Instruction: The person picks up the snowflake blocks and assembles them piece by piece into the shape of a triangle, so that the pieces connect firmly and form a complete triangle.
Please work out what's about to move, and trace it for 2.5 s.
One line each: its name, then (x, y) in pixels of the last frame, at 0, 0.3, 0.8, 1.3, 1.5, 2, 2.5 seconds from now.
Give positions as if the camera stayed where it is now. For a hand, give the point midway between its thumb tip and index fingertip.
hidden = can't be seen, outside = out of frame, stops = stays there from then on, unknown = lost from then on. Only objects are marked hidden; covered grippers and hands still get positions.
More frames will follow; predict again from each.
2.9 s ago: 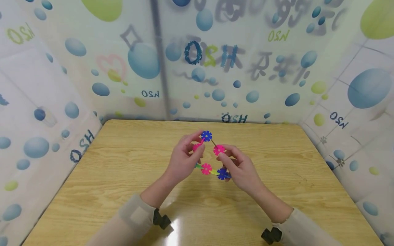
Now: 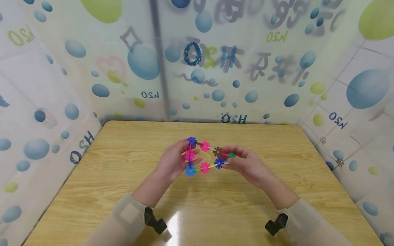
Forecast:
colorful snowflake block triangle: (206, 156) (206, 156) (207, 153) (217, 156) (218, 158) (219, 161) (217, 161)
left hand: (188, 141) (186, 142) (187, 143) (194, 161) (197, 167) (198, 172) (197, 174)
right hand: (221, 155) (221, 153) (228, 144) (228, 134) (223, 133) (221, 138) (219, 140)

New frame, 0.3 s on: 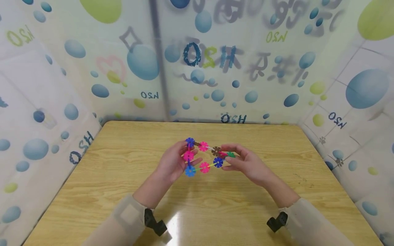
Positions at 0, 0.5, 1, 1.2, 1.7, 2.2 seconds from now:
colorful snowflake block triangle: (206, 156) (207, 153) (217, 156) (218, 159) (218, 161) (216, 161)
left hand: (186, 142) (186, 143) (194, 161) (197, 167) (197, 172) (197, 175)
right hand: (221, 153) (228, 145) (228, 135) (223, 134) (220, 138) (219, 141)

